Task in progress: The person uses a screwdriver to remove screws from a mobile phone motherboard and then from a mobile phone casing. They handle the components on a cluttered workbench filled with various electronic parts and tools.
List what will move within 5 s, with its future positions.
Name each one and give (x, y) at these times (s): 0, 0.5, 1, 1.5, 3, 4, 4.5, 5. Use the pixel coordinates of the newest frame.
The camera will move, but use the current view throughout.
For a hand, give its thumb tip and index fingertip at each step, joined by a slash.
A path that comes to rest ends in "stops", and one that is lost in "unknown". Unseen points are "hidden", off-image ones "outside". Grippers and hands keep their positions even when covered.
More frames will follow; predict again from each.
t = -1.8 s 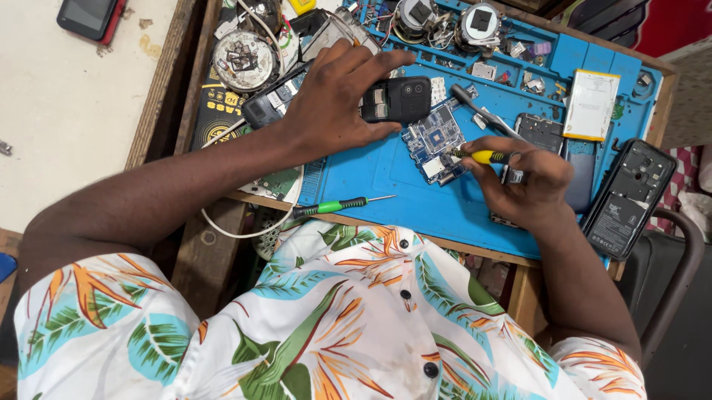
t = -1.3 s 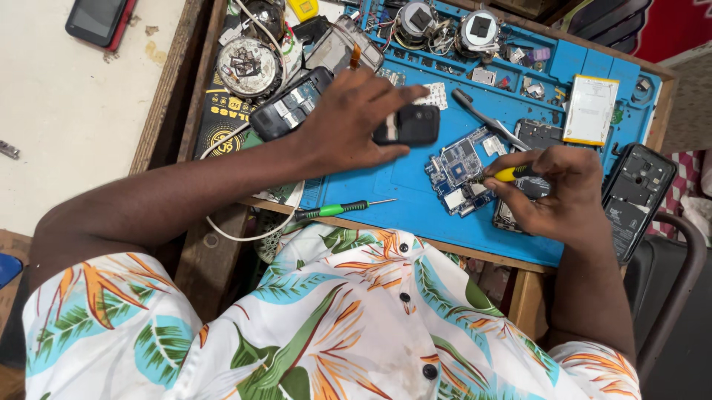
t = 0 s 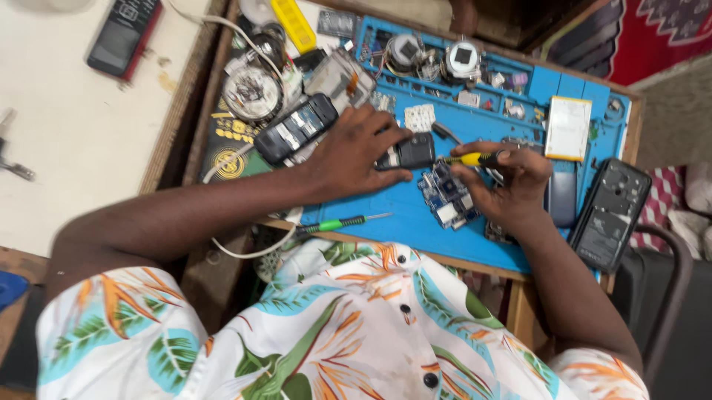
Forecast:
yellow-handled screwdriver: (473, 160) (464, 158) (465, 159) (466, 165) (440, 130) (451, 128) stops
right hand: (456, 173)/(501, 159) (465, 170)/(491, 149) (455, 173)/(489, 150) (456, 177)/(493, 160) (442, 122)/(462, 102) (457, 123)/(489, 101) (451, 130)/(472, 106) (448, 129)/(473, 107)

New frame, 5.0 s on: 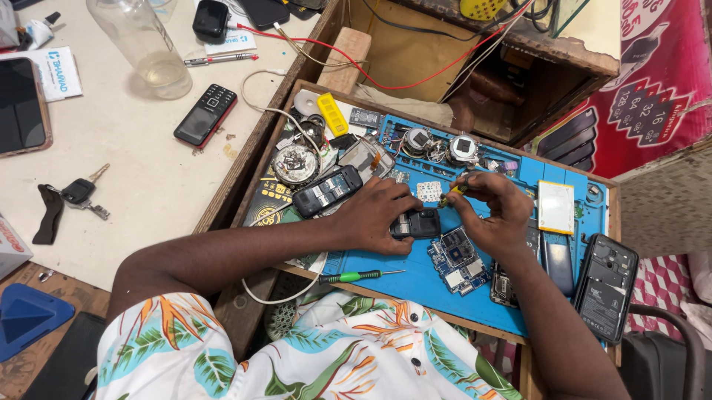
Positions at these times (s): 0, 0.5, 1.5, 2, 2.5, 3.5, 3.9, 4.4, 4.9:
right hand: (452, 197)/(470, 180) (449, 202)/(461, 186) (443, 201)/(462, 186) (444, 202)/(459, 186) (445, 203)/(459, 188) (444, 204)/(461, 187) (450, 203)/(458, 187) stops

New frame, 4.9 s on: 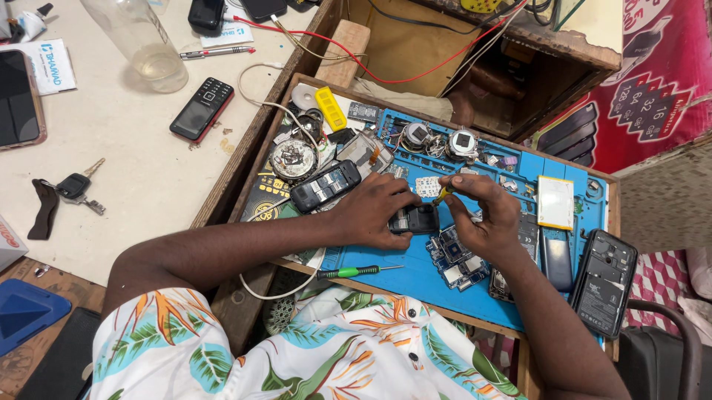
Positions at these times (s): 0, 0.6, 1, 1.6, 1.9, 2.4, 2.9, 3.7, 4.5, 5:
yellow-handled screwdriver: (444, 193) (445, 192) (451, 191) (461, 186) (464, 185) (449, 191) (444, 194) (433, 192) (437, 194) (437, 197)
left hand: (407, 239)/(414, 202) (407, 239)/(414, 203) (404, 243)/(416, 203) (404, 241)/(399, 203) (387, 247)/(398, 204) (387, 251)/(403, 201) (390, 251)/(403, 203) stops
right hand: (446, 198)/(455, 181) (448, 196)/(457, 178) (448, 197)/(462, 176) (449, 193)/(470, 174) (455, 191)/(481, 175) (442, 201)/(472, 182) (440, 203)/(465, 184) (431, 202)/(451, 180) (432, 206)/(454, 185) (432, 209)/(456, 187)

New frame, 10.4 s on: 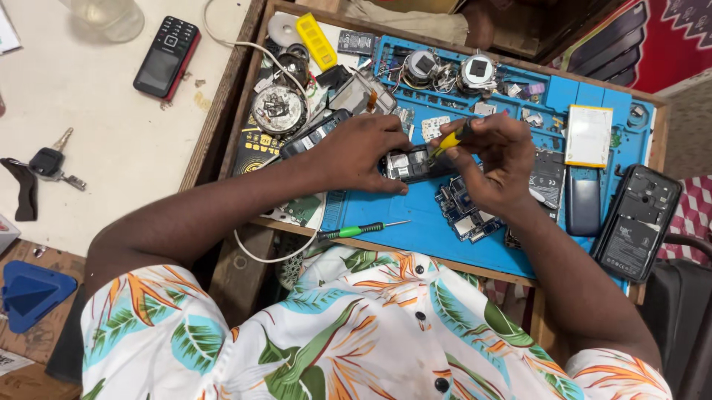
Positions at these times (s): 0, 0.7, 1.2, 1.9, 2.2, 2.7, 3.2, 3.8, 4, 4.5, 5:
yellow-handled screwdriver: (451, 140) (446, 155) (441, 163) (443, 159) (445, 158) (445, 156) (443, 157) stops
right hand: (452, 151)/(477, 128) (448, 160)/(462, 137) (432, 174)/(452, 155) (440, 171)/(459, 144) (441, 170)/(460, 142) (441, 169)/(460, 141) (441, 169)/(460, 141) (440, 168)/(460, 141) (440, 168)/(460, 141) (434, 172)/(456, 144) (432, 172)/(452, 145)

